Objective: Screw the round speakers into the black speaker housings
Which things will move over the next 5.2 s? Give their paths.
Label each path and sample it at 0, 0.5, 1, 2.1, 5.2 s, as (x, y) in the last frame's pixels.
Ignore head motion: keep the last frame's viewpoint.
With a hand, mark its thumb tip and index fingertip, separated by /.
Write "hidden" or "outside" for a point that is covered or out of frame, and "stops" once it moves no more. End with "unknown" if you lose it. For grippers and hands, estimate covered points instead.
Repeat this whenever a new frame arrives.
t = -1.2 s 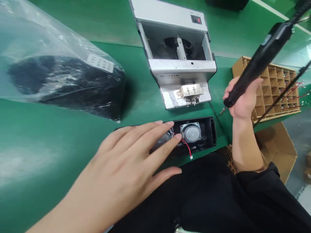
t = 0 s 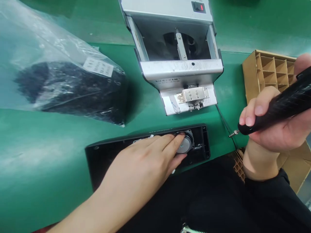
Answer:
black electric screwdriver: (279, 109) (270, 101) hidden hidden (279, 122)
left hand: (177, 149)/(183, 139) (176, 151)/(183, 141) (178, 148)/(185, 137) (179, 147)/(187, 144) (177, 147)/(185, 144)
right hand: outside/(308, 57) outside/(291, 56) unknown

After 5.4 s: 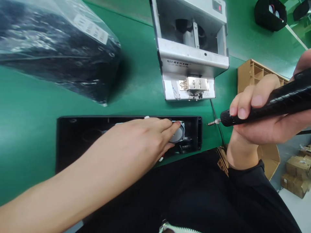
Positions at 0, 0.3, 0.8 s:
black electric screwdriver: (272, 104) (296, 98) hidden

